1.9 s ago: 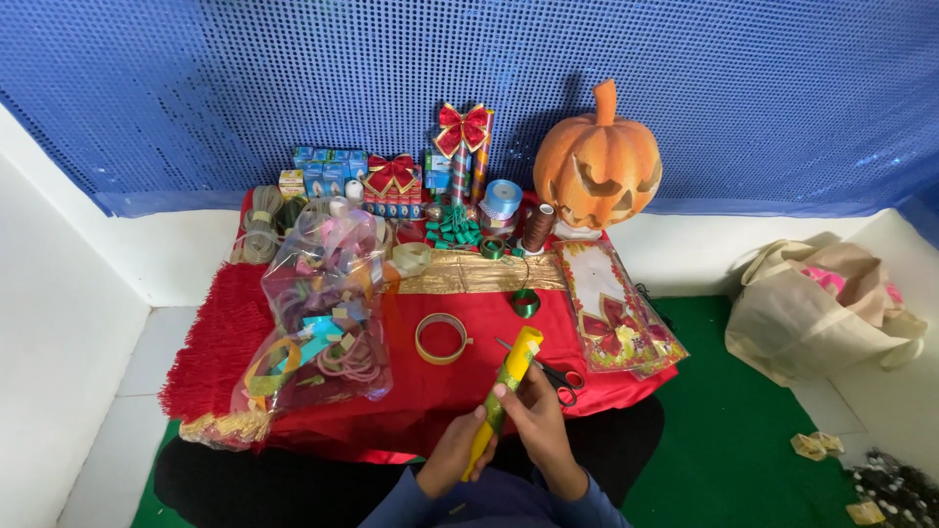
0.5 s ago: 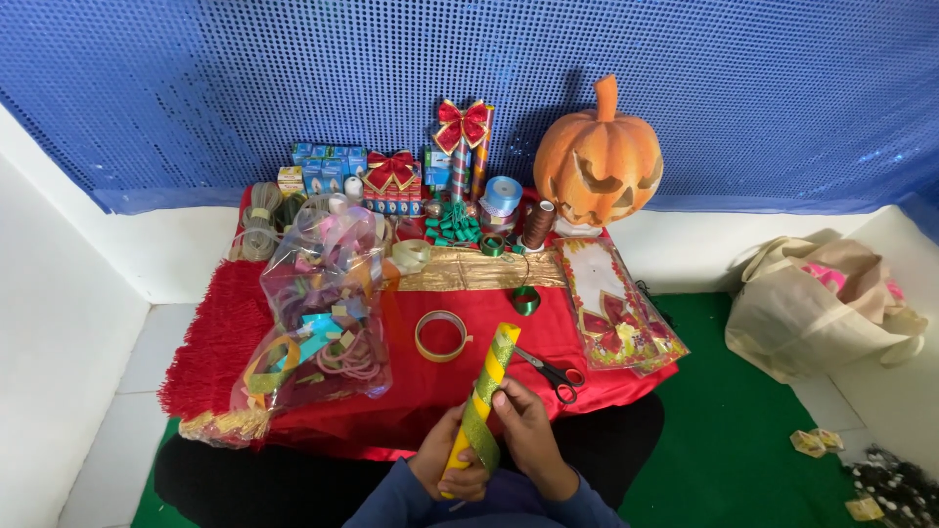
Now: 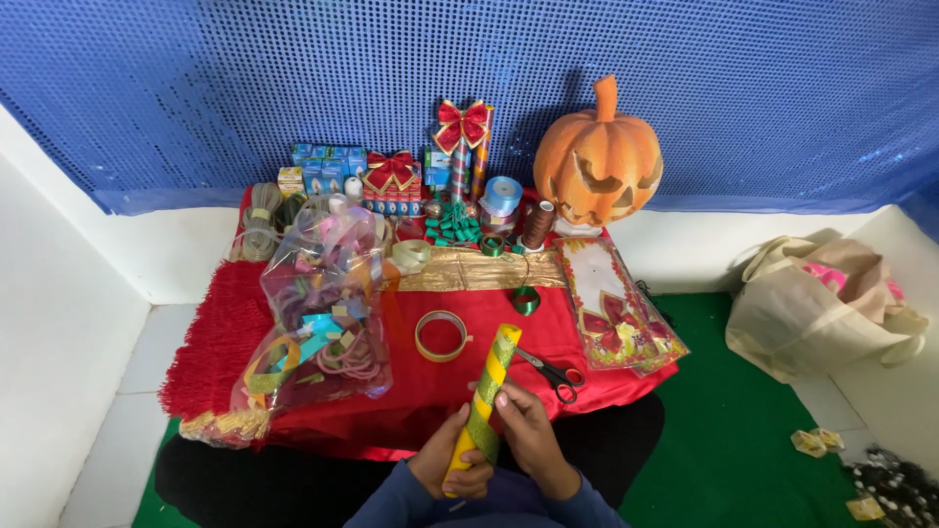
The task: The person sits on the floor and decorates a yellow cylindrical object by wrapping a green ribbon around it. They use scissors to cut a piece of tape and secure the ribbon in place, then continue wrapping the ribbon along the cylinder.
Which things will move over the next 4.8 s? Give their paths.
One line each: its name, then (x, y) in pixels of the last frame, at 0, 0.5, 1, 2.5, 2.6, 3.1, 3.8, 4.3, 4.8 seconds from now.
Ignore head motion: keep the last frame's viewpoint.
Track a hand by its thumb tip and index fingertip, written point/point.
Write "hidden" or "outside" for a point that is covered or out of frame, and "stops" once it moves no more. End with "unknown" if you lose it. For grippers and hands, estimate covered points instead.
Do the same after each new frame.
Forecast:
yellow tube wrapped with green ribbon: (483, 402) (477, 391) (480, 386) (473, 394) (473, 394) (474, 394) (476, 396) (493, 389) (493, 378)
left hand: (466, 403)/(460, 459) (464, 402)/(462, 450) (480, 402)/(476, 442) (467, 392)/(456, 451) (467, 392)/(457, 451) (460, 395)/(460, 451) (458, 396)/(460, 455) (469, 390)/(501, 429) (470, 392)/(492, 428)
right hand: (495, 395)/(474, 389) (503, 396)/(491, 391) (482, 402)/(480, 401) (478, 410)/(475, 400) (477, 412)/(470, 401) (478, 414)/(472, 403) (478, 424)/(468, 411) (489, 413)/(486, 411) (490, 403)/(487, 395)

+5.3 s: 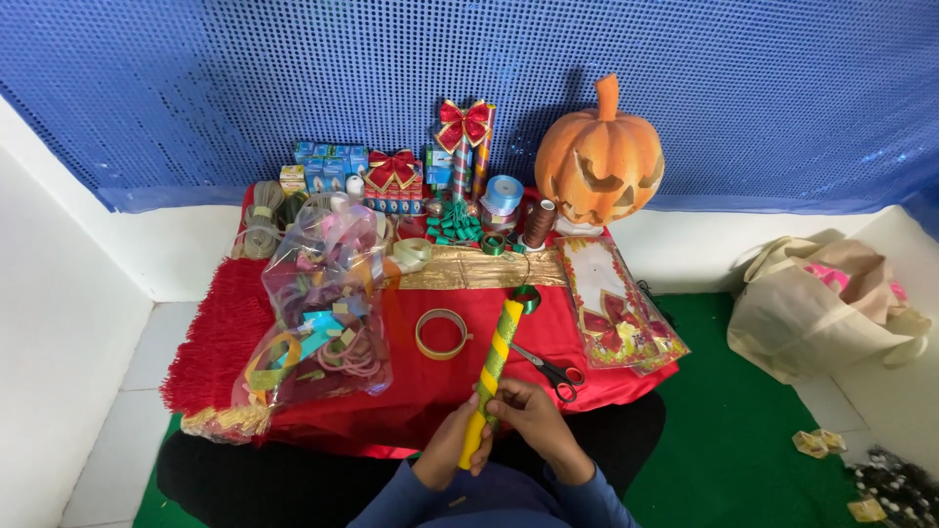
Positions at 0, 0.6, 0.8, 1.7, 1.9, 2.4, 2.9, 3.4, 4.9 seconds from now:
yellow tube wrapped with green ribbon: (490, 378) (500, 369) (498, 368) (507, 362) (512, 360) (502, 361) (498, 359) (492, 361) (509, 349)
left hand: (476, 392)/(488, 434) (480, 398)/(481, 422) (479, 397)/(482, 424) (489, 405)/(489, 418) (488, 404)/(488, 423) (475, 395)/(499, 422) (493, 410)/(492, 427) (488, 415)/(511, 416) (492, 412)/(489, 382)
right hand: (485, 404)/(479, 396) (488, 399)/(491, 398) (488, 399)/(488, 392) (495, 393)/(493, 392) (500, 388)/(497, 385) (495, 393)/(489, 387) (495, 393)/(491, 384) (495, 401)/(488, 392) (497, 391)/(494, 390)

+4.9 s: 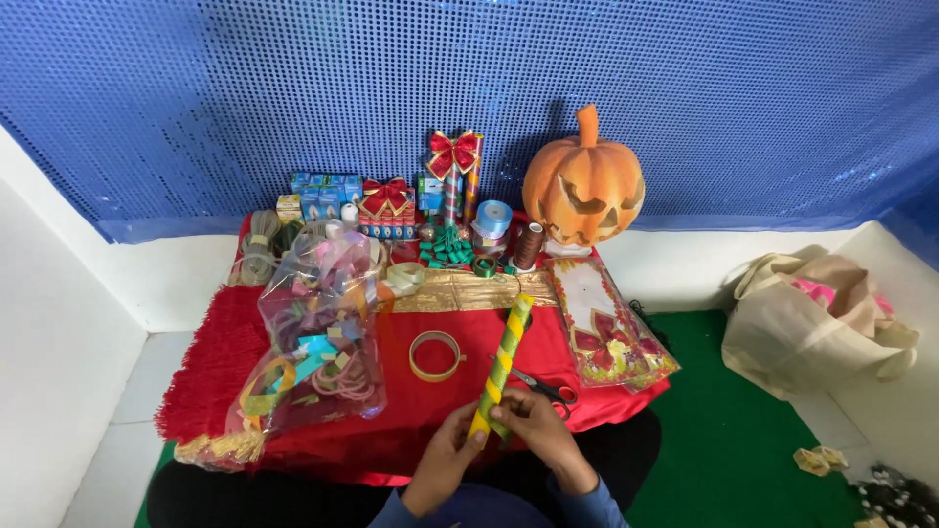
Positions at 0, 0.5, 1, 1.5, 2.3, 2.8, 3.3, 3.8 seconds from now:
yellow tube wrapped with green ribbon: (500, 368) (487, 367) (483, 363) (463, 376) (418, 396) (416, 407) (437, 388) (480, 394)
left hand: (484, 431)/(481, 402) (472, 424)/(475, 406) (472, 422)/(478, 406) (479, 429)/(481, 414) (461, 418)/(470, 409) (460, 427)/(470, 413) (471, 423)/(463, 428) (484, 439)/(453, 445)
right hand: (489, 410)/(486, 409) (485, 414)/(477, 403) (484, 417)/(477, 413) (485, 418)/(484, 424) (482, 424)/(479, 414) (486, 418)/(489, 416) (491, 405)/(487, 392) (473, 424)/(481, 399)

